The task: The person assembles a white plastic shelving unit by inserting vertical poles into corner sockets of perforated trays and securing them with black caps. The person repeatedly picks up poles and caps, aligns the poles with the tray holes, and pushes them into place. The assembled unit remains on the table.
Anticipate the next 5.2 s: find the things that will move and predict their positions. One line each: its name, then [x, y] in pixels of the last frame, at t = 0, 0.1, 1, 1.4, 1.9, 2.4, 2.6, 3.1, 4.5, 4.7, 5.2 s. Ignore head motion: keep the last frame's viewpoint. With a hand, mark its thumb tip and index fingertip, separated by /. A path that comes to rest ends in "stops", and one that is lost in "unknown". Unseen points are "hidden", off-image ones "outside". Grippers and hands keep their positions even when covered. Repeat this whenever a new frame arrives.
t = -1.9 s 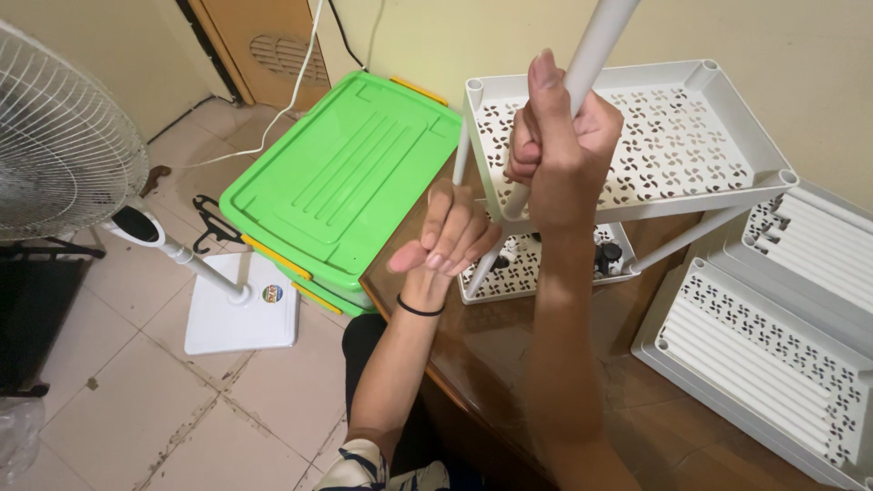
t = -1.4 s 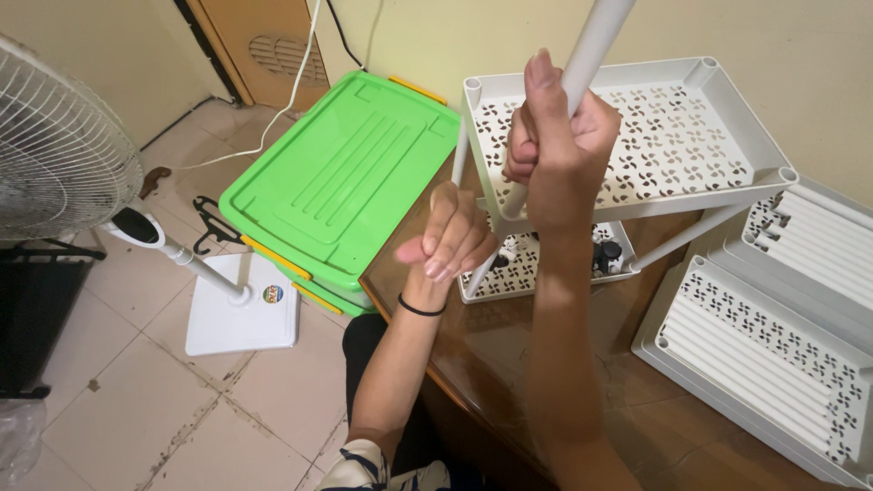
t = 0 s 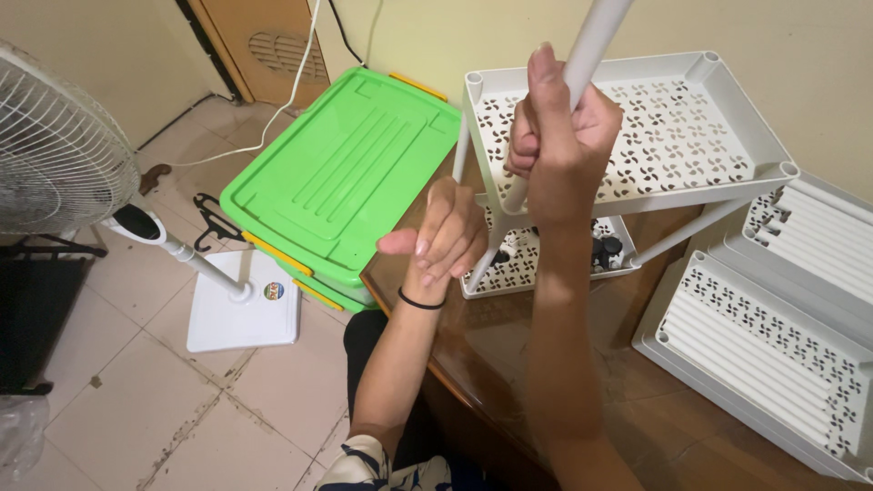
white plastic pole: [569, 93] [570, 93] [551, 94] [550, 91] [534, 81] [512, 52] [514, 51] outside [522, 4] [513, 2] outside
white two-tier perforated shelving unit: [614, 158] [614, 158] [606, 154] [601, 150] [599, 148] [606, 148] [608, 155] [619, 151] [604, 149] [611, 143] [614, 141]
left hand: [380, 237]/[416, 246] [378, 238]/[415, 247] [539, 202]/[527, 159] [540, 183]/[524, 180] [525, 170]/[526, 165] [519, 133]/[518, 141] [517, 130]/[518, 130] [507, 130]/[513, 107] [511, 135]/[513, 123] [508, 127]/[512, 124] [517, 141]/[514, 118]
right hand: [549, 57]/[540, 130] [549, 56]/[540, 129] [532, 94]/[517, 94] [525, 43]/[510, 109] [510, 35]/[536, 109] [496, 9]/[508, 67] outside/[500, 22] outside/[509, 8] outside outside outside

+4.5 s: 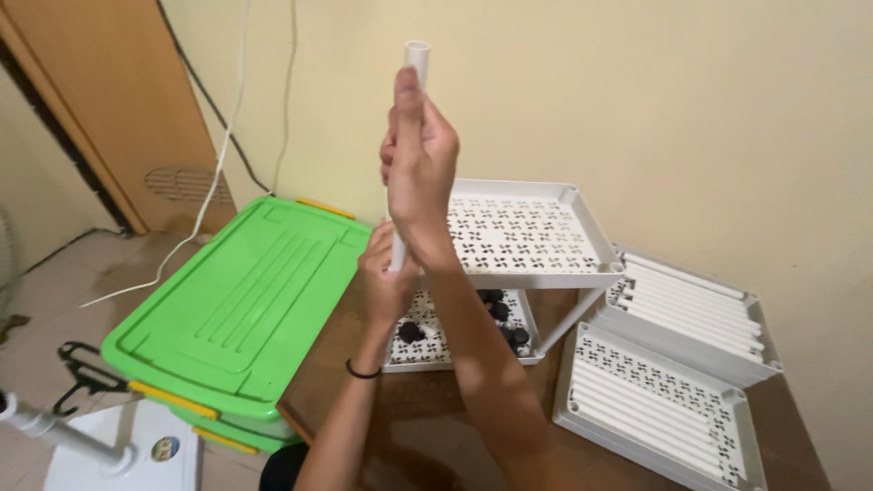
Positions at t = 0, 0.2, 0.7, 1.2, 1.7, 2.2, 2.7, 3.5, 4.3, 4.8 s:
white plastic pole: [408, 161] [402, 159] [407, 153] [412, 162] [411, 172] [413, 175] [411, 185] [417, 182] stops
white two-tier perforated shelving unit: [488, 251] [492, 246] [495, 244] [495, 250] [497, 252] [499, 251] [497, 253] [502, 247] [504, 253] [506, 253]
right hand: [410, 87]/[393, 137] [415, 77]/[399, 139] [392, 147]/[388, 152] [411, 135]/[405, 189] [429, 135]/[411, 190] [427, 147]/[401, 181] [398, 157]/[382, 176] [412, 185]/[399, 172] [434, 160]/[410, 211] [414, 179]/[396, 184]

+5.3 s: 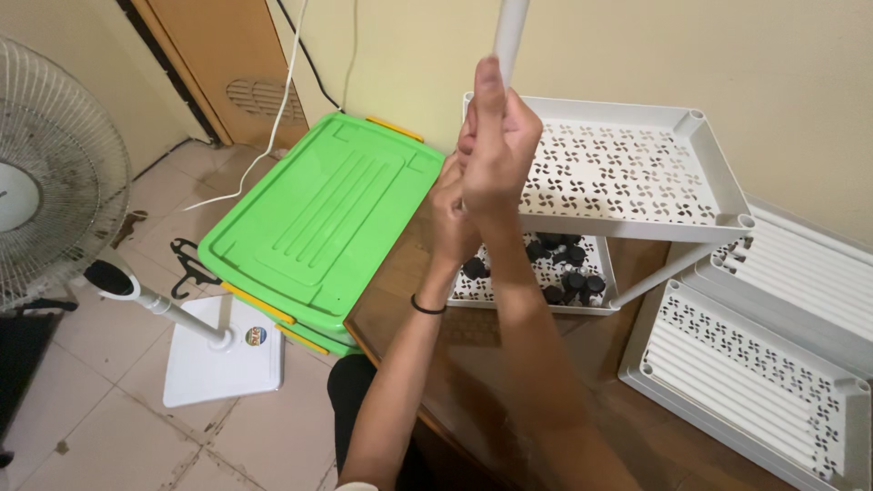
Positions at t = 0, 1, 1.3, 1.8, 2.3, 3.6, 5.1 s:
right hand: [493, 70]/[481, 129] [499, 102]/[470, 97] [500, 104]/[472, 139] [525, 83]/[483, 145] [507, 84]/[478, 98] [524, 62]/[476, 59] [470, 125]/[494, 108]

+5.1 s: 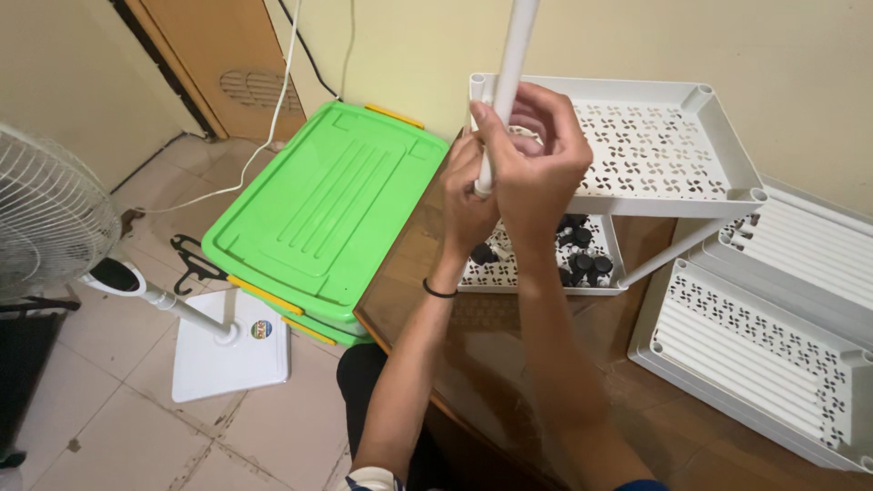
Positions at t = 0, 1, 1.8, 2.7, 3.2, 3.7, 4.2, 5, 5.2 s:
white plastic pole: [507, 82] [545, 97] [605, 219] [808, 351] [768, 337] [789, 337] [768, 339] stops
white two-tier perforated shelving unit: [600, 170] [593, 167] [626, 204] stops
left hand: [518, 170]/[517, 157] [503, 167]/[492, 173] [557, 207]/[534, 152] [740, 329]/[734, 313] [732, 325]/[727, 311] [774, 353]/[779, 313] [767, 355]/[750, 321] [720, 325]/[726, 305] [690, 333]/[698, 318]
right hand: [485, 109]/[510, 90] [529, 109]/[540, 72] [674, 307]/[670, 260] outside [852, 391]/[849, 376] [871, 414]/[859, 413] outside [850, 399]/[868, 397] [799, 381]/[827, 374]

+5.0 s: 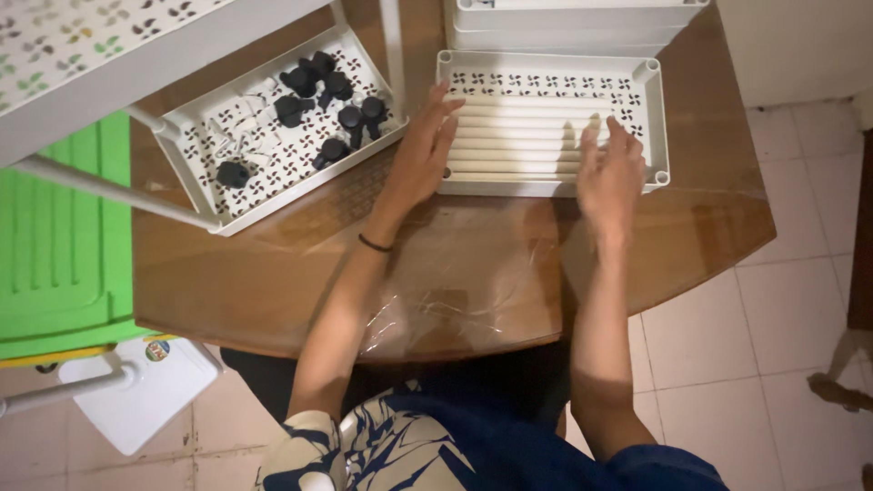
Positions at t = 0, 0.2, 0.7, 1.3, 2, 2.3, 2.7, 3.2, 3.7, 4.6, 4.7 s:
white two-tier perforated shelving unit: [170, 52] [170, 52] [170, 52] [170, 52] [132, 15] [119, 59] [132, 66] [140, 67] [141, 69] [155, 52] [149, 30]
left hand: [456, 123]/[458, 94] [433, 147]/[440, 124] [352, 183]/[342, 157] [113, 201]/[59, 195] [62, 148]/outside [31, 184]/outside [55, 197]/outside [58, 202]/outside [46, 206]/outside [30, 165]/outside [10, 151]/outside
right hand: [591, 133]/[612, 120] [545, 140]/[574, 117] [464, 159]/[456, 108] [317, 129]/[329, 70] [99, 125]/[9, 84] [53, 172]/outside [1, 188]/outside [24, 201]/outside [36, 201]/outside [95, 139]/[65, 103] [160, 117]/[148, 80]

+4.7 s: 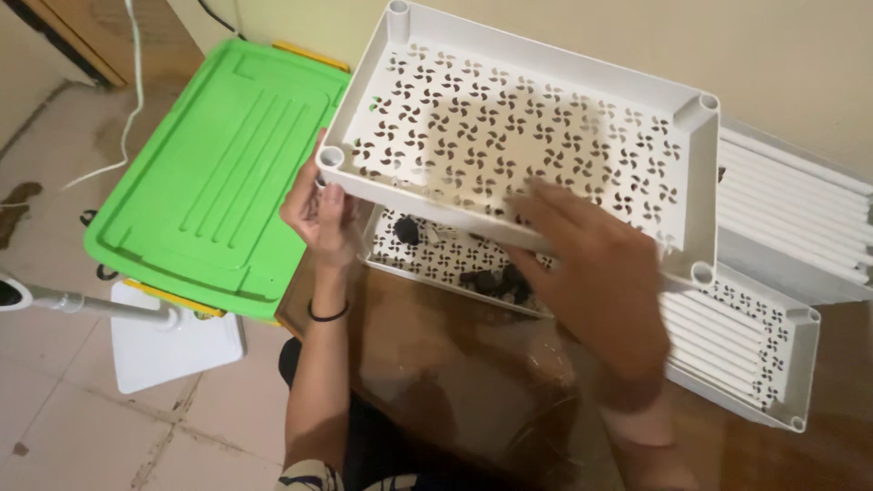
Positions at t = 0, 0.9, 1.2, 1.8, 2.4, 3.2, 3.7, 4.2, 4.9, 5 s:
white two-tier perforated shelving unit: [516, 164] [633, 54] [602, 94] [544, 143] [531, 183] [515, 160] [500, 171] [501, 171] [519, 183] [518, 185]
left hand: [335, 186]/[319, 142] [429, 105]/[444, 81] [408, 136]/[427, 124] [369, 100]/[358, 74] [509, 366]/[519, 309] [543, 361]/[566, 337] [547, 361]/[564, 332] [568, 359]/[582, 332] [558, 344]/[558, 332] [563, 351]/[540, 343]
right hand: [496, 232]/[505, 204] [684, 144]/[687, 82] [639, 179]/[652, 109] [526, 266]/[531, 228] [649, 258]/[687, 243] [545, 345]/[575, 296] [557, 332]/[551, 333] [580, 334]/[575, 326] [567, 364]/[575, 336] [575, 369]/[575, 343]

